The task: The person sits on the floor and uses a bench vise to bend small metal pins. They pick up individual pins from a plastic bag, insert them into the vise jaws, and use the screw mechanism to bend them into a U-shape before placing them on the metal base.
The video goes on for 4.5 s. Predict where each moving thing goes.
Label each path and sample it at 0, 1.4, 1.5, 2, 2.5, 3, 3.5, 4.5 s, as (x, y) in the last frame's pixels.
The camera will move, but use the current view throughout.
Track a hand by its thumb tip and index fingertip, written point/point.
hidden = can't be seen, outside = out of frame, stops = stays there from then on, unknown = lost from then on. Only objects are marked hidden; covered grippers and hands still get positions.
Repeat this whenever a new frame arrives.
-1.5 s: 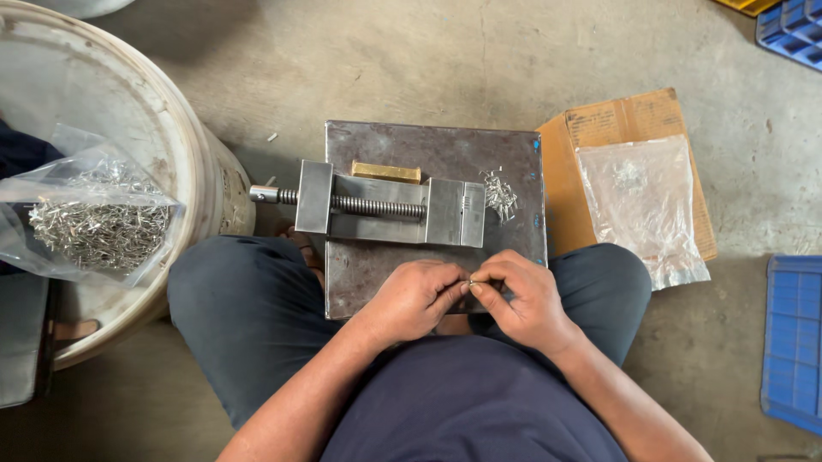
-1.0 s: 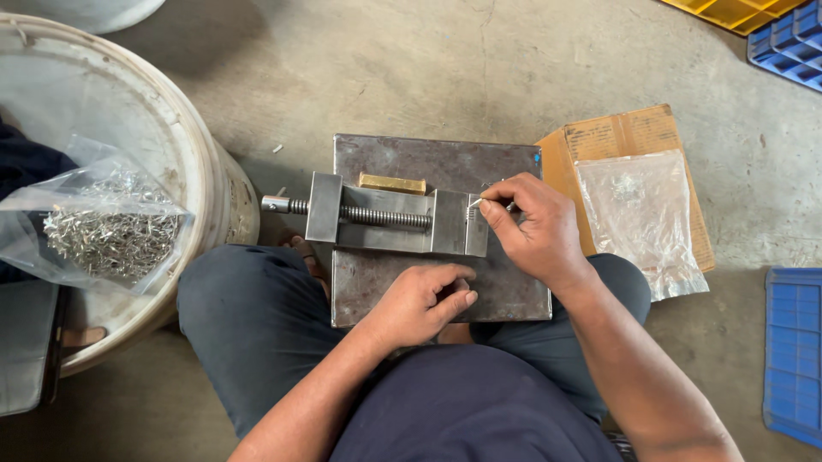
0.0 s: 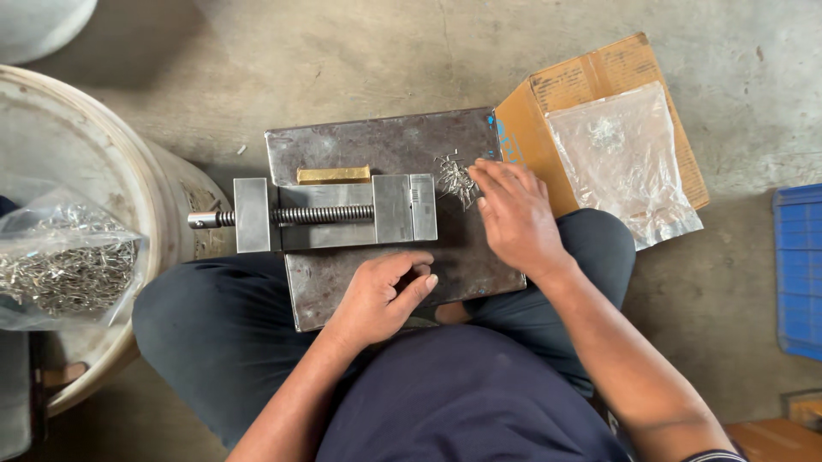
small metal pin: hidden (449, 276) (445, 276) (427, 195) (411, 195) hidden hidden hidden
left hand: (431, 281)/(429, 261) (442, 283)/(437, 274) (437, 280)/(433, 283) (433, 285)/(432, 271) (433, 286)/(432, 269) stops
right hand: (481, 205)/(476, 171) (460, 277)/(459, 280) (454, 276)/(453, 278) (440, 195)/(442, 189) (420, 195)/(421, 189) (482, 230)/(482, 221) (475, 231)/(475, 223) (485, 238)/(486, 233)

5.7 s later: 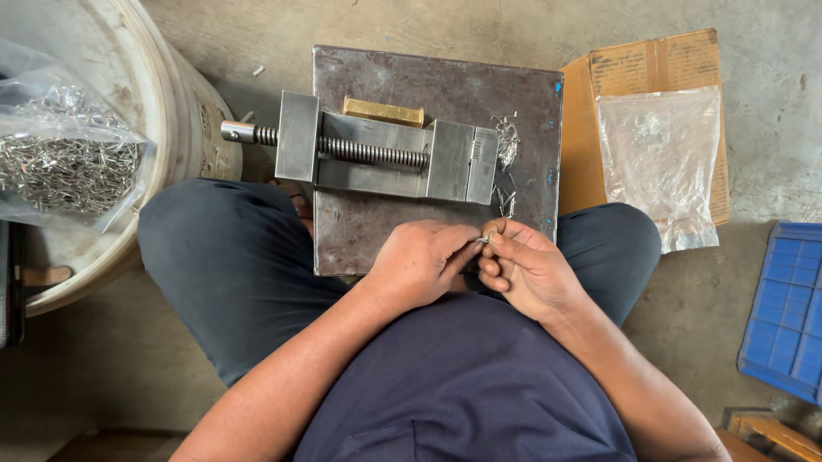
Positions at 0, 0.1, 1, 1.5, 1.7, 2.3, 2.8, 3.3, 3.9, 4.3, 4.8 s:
small metal pin: (482, 239) (480, 238) (498, 230) (480, 143) (476, 142) hidden hidden hidden hidden hidden hidden
small metal pin: hidden hidden (470, 247) (461, 241) (463, 238) (462, 246) (485, 165) (473, 150) hidden hidden hidden
left hand: (478, 249)/(470, 243) (476, 249)/(466, 247) (471, 255)/(456, 253) (463, 247)/(457, 253) (464, 244)/(458, 252) (457, 252)/(450, 256) (458, 252)/(452, 260) (460, 247)/(455, 256) (456, 237)/(455, 246) (459, 234)/(452, 247) (467, 242)/(465, 233)
right hand: (498, 237)/(490, 240) (497, 237)/(490, 240) (515, 228)/(515, 221) (494, 142)/(500, 136) (488, 147)/(489, 141) (473, 249)/(473, 239) (502, 170)/(509, 163) (485, 152)/(487, 146) (494, 235)/(490, 223) (476, 229)/(481, 220) (486, 234)/(492, 230)

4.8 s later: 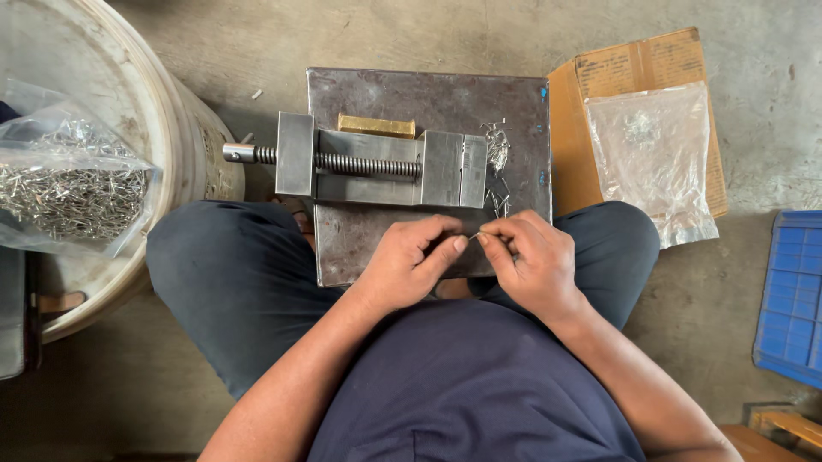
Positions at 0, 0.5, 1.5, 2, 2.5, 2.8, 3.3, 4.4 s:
small metal pin: (473, 236) (468, 244) (470, 155) hidden hidden hidden hidden hidden
small metal pin: hidden hidden hidden hidden hidden (509, 206) (479, 241) (472, 175)
left hand: (463, 241)/(462, 234) (466, 254)/(455, 256) (467, 251)/(464, 238) (464, 245)/(461, 231) (466, 248)/(462, 235) (468, 250)/(463, 236) (470, 251)/(469, 234) (466, 260)/(463, 241)
right hand: (481, 234)/(488, 229) (480, 246)/(479, 238) (482, 156)/(483, 147) (525, 207)/(525, 196) (521, 211)/(520, 202) (515, 209)/(517, 205) (503, 236)/(496, 241) (483, 173)/(489, 170)

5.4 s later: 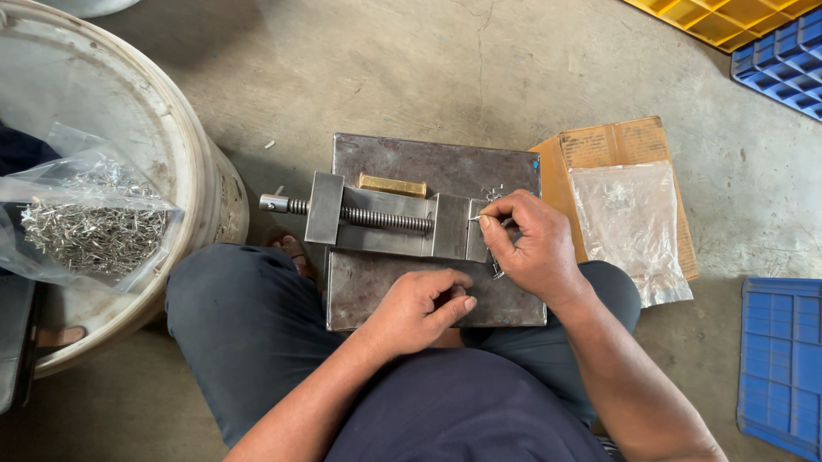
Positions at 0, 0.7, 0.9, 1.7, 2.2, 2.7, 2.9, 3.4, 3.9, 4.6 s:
left hand: (471, 305)/(469, 287) (472, 302)/(470, 285) (472, 302)/(469, 285) (422, 357)/(412, 353) (305, 376)/(308, 385) (326, 361)/(328, 368) (312, 387)/(313, 393) (269, 442)/(269, 447) (204, 424)/(202, 426) (459, 323)/(451, 296)
right hand: (484, 218)/(489, 216) (481, 221)/(484, 215) (483, 219)/(484, 214) (540, 335)/(536, 301) (493, 370)/(467, 331) (422, 265)/(400, 223) (402, 247)/(375, 206) (468, 197)/(460, 175) (524, 262)/(523, 247) (509, 284)/(514, 283)

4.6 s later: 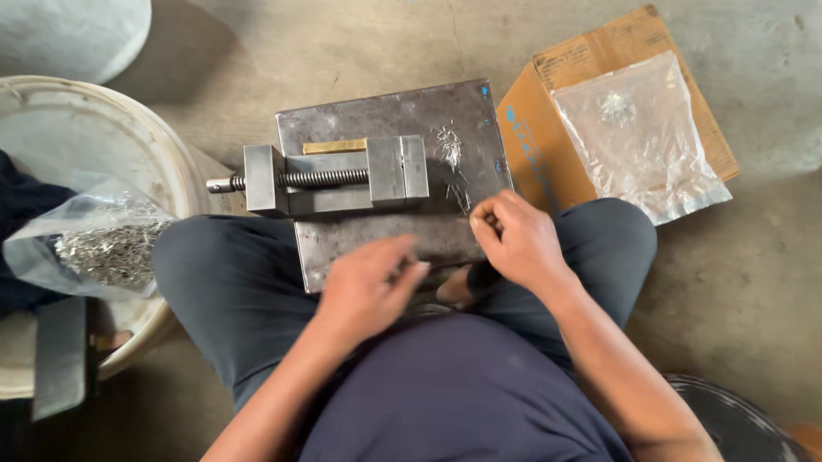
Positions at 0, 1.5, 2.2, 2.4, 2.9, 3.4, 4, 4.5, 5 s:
left hand: (415, 260)/(405, 237) (411, 222)/(410, 216) (417, 224)/(413, 218) (416, 226)/(413, 220) (417, 229)/(415, 220) (422, 232)/(418, 230) (416, 229)/(416, 232) (421, 234)/(423, 231) (428, 242)/(420, 237)
right hand: (474, 221)/(479, 219) (416, 144)/(417, 138) (470, 185)/(470, 175) (458, 178)/(457, 166) (457, 182)/(458, 177) (428, 214)/(433, 210) (419, 213)/(422, 210) (418, 208)/(423, 205) (414, 212)/(417, 207)

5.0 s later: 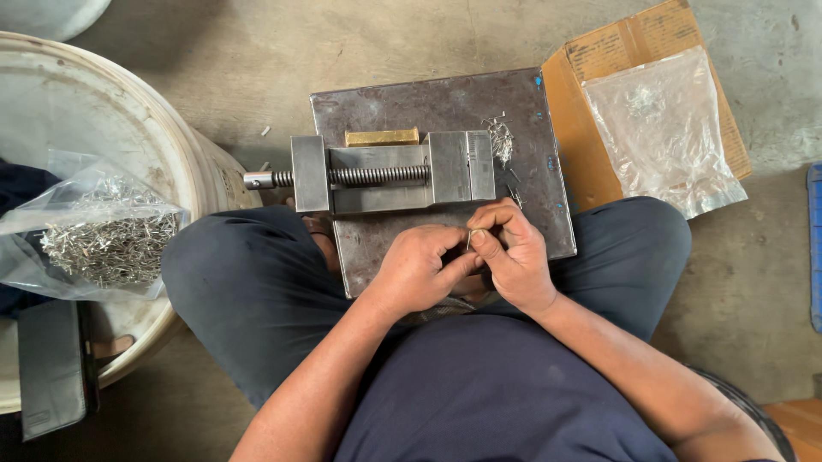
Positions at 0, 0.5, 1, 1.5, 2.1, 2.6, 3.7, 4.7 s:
small metal pin: (469, 239) (472, 232) (477, 226) (477, 237) (476, 231) (481, 232) (476, 165) hidden
left hand: (480, 258)/(467, 251) (471, 245)/(472, 239) (468, 235)/(473, 233) (468, 238)/(463, 241) (472, 240)/(468, 245) (472, 243)/(472, 247) (462, 244)/(459, 252) (461, 247)/(460, 261)
right hand: (468, 227)/(470, 222) (472, 225)/(474, 222) (474, 217)/(486, 213) (479, 227)/(484, 221) (476, 228)/(483, 221) (475, 225)/(483, 221) (488, 164)/(492, 157) (490, 206)/(490, 192)

